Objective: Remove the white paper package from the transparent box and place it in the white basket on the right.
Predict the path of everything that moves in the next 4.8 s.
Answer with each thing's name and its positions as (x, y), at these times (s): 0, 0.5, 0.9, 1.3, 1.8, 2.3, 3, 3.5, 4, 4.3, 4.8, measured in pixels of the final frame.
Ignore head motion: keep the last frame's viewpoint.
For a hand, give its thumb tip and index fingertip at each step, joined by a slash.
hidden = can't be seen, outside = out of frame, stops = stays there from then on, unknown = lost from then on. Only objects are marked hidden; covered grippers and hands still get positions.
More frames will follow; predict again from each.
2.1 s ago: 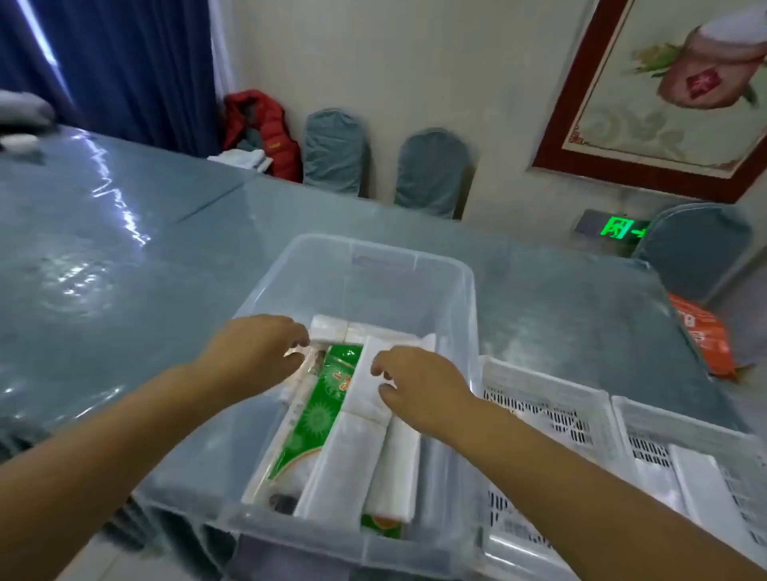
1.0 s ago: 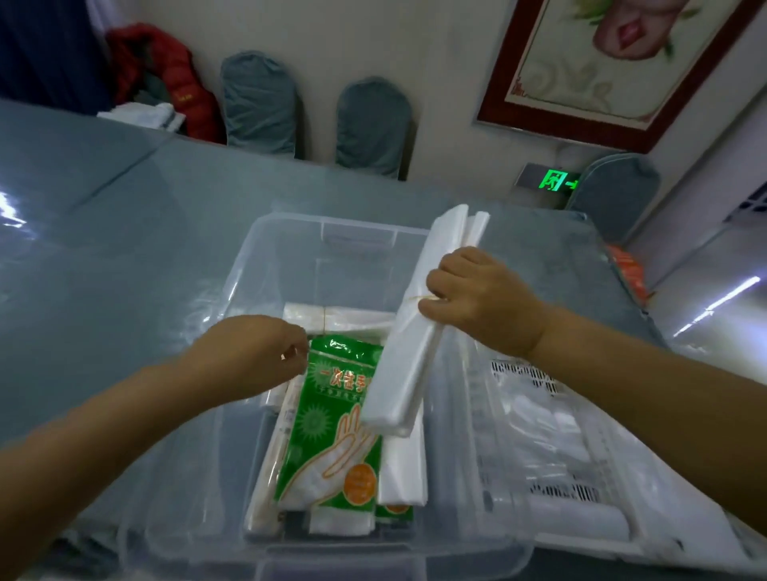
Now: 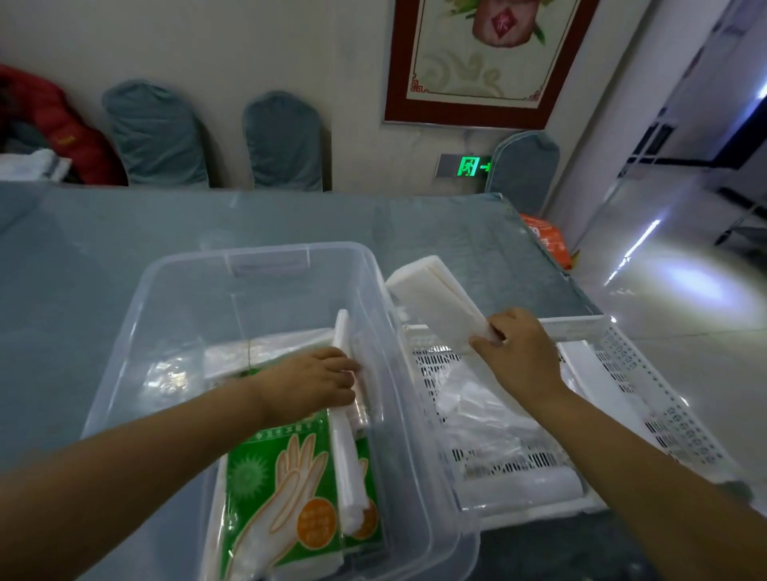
banded white bag bundle: (446, 305) (485, 333) (544, 325) (630, 328) (741, 333) outside (762, 369) (661, 375) (655, 373) (672, 381) (597, 349)
banded white bag bundle: (345, 419) (376, 263) (486, 296) (571, 311) (687, 333) (709, 379) (699, 386) (617, 389) (611, 389) (626, 404) (616, 413)
folded white bag stack: (603, 389) (603, 389) (603, 389) (603, 389) (603, 389) (603, 389) (671, 392) (625, 396) (615, 404) (607, 413) (592, 421)
left hand: (321, 416)/(344, 410) (367, 260)/(371, 246) (491, 270)/(492, 261) (586, 290)/(575, 275) (684, 317)/(660, 308) (610, 406)/(655, 398) (618, 398)/(637, 400) (599, 400)/(618, 405) (608, 408)/(622, 407) (606, 403)/(628, 399) (619, 404)/(605, 356)
right hand: (473, 338)/(488, 343) (489, 297)/(492, 308) (531, 276)/(528, 284) (621, 288)/(615, 301) (702, 327)/(712, 314) (728, 369)/(737, 362) (720, 371)/(737, 362) (647, 382)/(658, 369) (636, 377)/(650, 373) (679, 391)/(672, 383) (678, 396)/(671, 389)

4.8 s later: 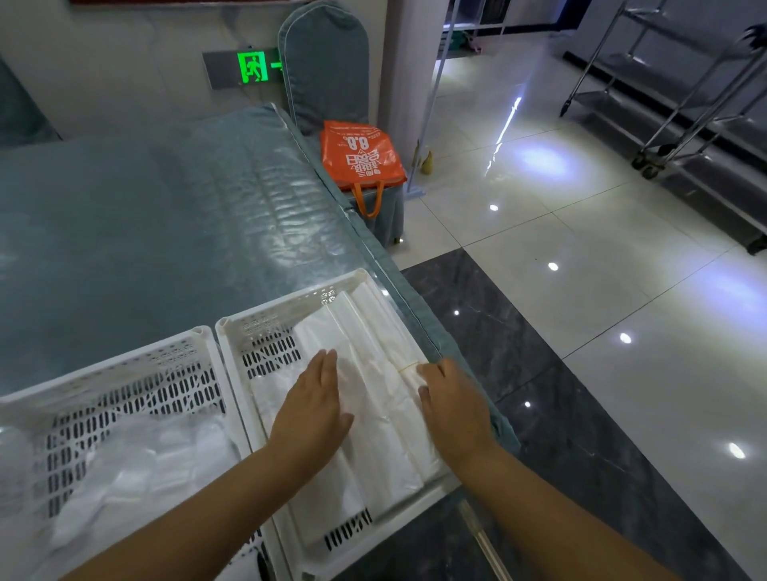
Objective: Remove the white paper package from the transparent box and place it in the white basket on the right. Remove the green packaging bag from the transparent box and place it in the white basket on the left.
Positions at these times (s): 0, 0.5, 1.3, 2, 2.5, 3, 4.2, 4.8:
green glove packet: outside outside outside outside outside outside (59, 310) (59, 314)
loose clear plastic gloves: (144, 473) (144, 473) (144, 473) (144, 473) (144, 473) (144, 473) (144, 473) (171, 493)
left hand: (353, 409)/(331, 347) (369, 435)/(338, 364) (238, 397)/(233, 357) unknown
right hand: (421, 378)/(419, 366) (394, 391)/(396, 375) (297, 335)/(293, 335) outside outside outside (51, 295)/(54, 288) (81, 298)/(77, 293)

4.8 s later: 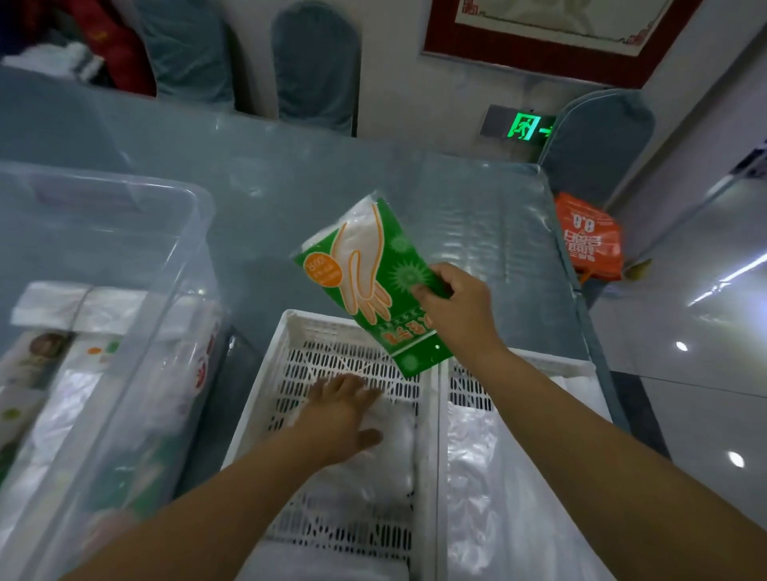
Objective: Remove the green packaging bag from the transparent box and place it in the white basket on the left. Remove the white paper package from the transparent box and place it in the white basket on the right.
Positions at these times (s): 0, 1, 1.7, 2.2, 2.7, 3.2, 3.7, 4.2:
green glove packet: (378, 285) (349, 362) stops
small banded translucent bag bundle: (54, 425) (54, 425) (54, 425) (54, 425) (14, 490) outside outside outside
small banded translucent bag bundle: (96, 310) (96, 310) (96, 310) (96, 310) (96, 310) (96, 310) (96, 310) (72, 308)
loose clear plastic gloves: (360, 461) (354, 478) (339, 459) stops
left hand: (378, 432)/(378, 384) (344, 414)/(342, 378) (320, 281)/(319, 272) outside/(11, 274) outside outside outside outside
right hand: (413, 287)/(413, 283) (357, 331)/(361, 324) (362, 255)/(362, 260) (96, 235)/(98, 240) (21, 388)/(35, 354) outside/(11, 335) outside (72, 330)/(83, 294)

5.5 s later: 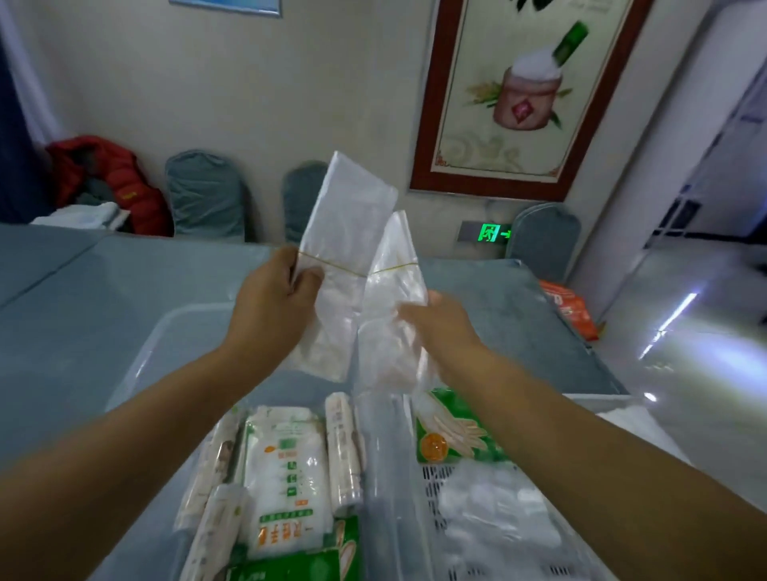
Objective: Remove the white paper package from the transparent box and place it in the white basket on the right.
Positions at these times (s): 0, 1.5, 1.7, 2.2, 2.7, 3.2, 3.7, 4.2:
folded translucent bag stack: (607, 513) (607, 513) (621, 533) (616, 512) (628, 521) (639, 531) (649, 541) (649, 541)
small banded translucent bag bundle: (336, 266) (675, 423) (694, 437) (668, 473) (635, 492) (643, 500) stops
small banded translucent bag bundle: (393, 300) (701, 419) (725, 432) (695, 464) (643, 489) (653, 496) stops
left hand: (313, 265)/(307, 276) (615, 489)/(634, 490) (612, 514)/(639, 514) (609, 502)/(626, 518) (606, 529)/(625, 536) (607, 538)/(651, 523) (620, 544)/(645, 533) (636, 552)/(656, 537)
right hand: (398, 312)/(396, 314) (684, 431)/(691, 420) (702, 442)/(715, 434) (688, 482)/(689, 474) (631, 516)/(649, 514) (664, 512)/(657, 506) (655, 515)/(652, 504) (648, 518)/(658, 533)

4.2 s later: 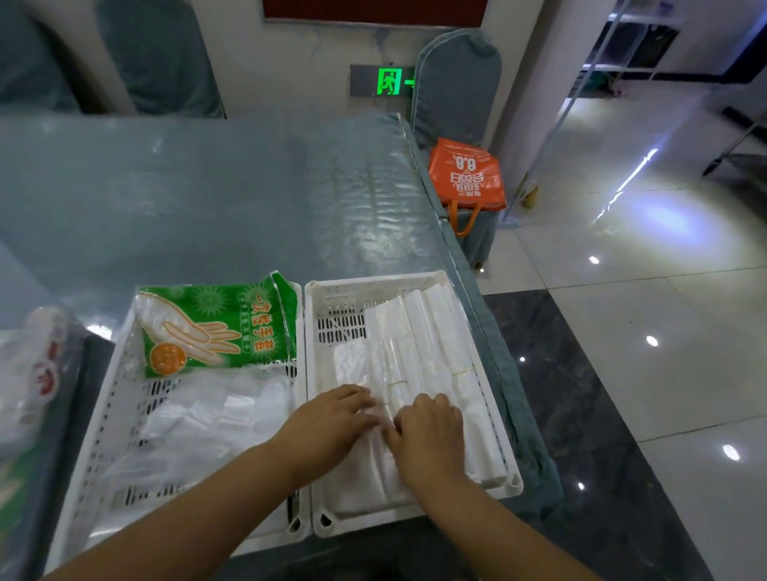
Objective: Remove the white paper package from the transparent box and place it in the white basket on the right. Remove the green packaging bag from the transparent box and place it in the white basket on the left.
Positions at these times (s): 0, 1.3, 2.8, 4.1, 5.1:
left hand: (356, 451)/(382, 434) outside outside outside outside
right hand: (381, 415)/(393, 427) outside outside outside outside

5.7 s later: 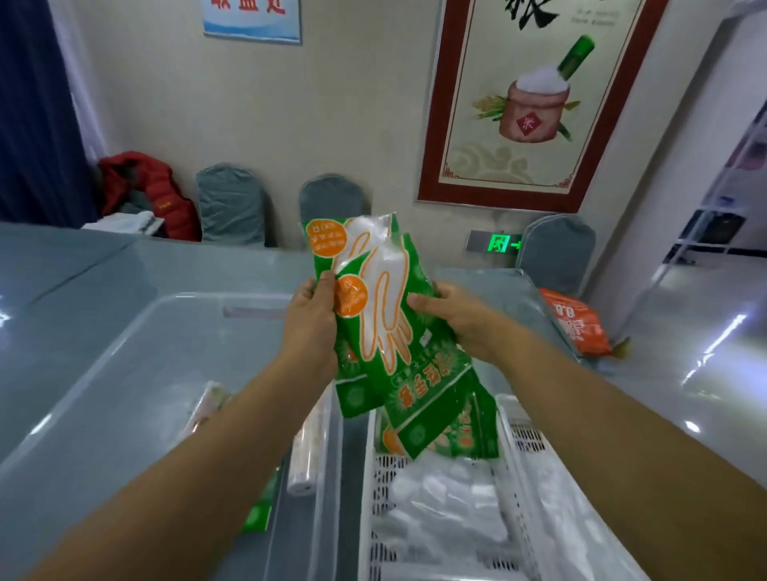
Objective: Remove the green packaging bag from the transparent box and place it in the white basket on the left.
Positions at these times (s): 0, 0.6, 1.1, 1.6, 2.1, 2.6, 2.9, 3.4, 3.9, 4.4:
green glove packet: (348, 311) (476, 284) (424, 391) (409, 410) (447, 417) (424, 388) (424, 388) (431, 395) (435, 393) (442, 391)
green glove packet: (401, 347) (532, 348) (498, 397) (472, 424) (478, 352) (442, 433) (449, 440) (440, 433) (442, 430) (451, 428)
loose clear plastic gloves: (443, 503) (484, 495) (470, 524) (467, 516) (469, 525) stops
left hand: (334, 272)/(345, 282) (459, 451)/(450, 430) (443, 512)/(444, 482) (441, 502)/(436, 467) (449, 490)/(438, 452) (435, 526)/(431, 494) (449, 507)/(439, 474) (454, 502)/(442, 472) (453, 496)/(441, 462) (452, 488)/(442, 450)
right hand: (402, 303)/(402, 300) (497, 329)/(502, 311) (456, 392)/(442, 370) (440, 418)/(437, 395) (451, 336)/(455, 335) (423, 422)/(417, 405) (432, 419)/(414, 408) (441, 386)/(440, 378) (443, 384)/(441, 373) (445, 394)/(450, 365)

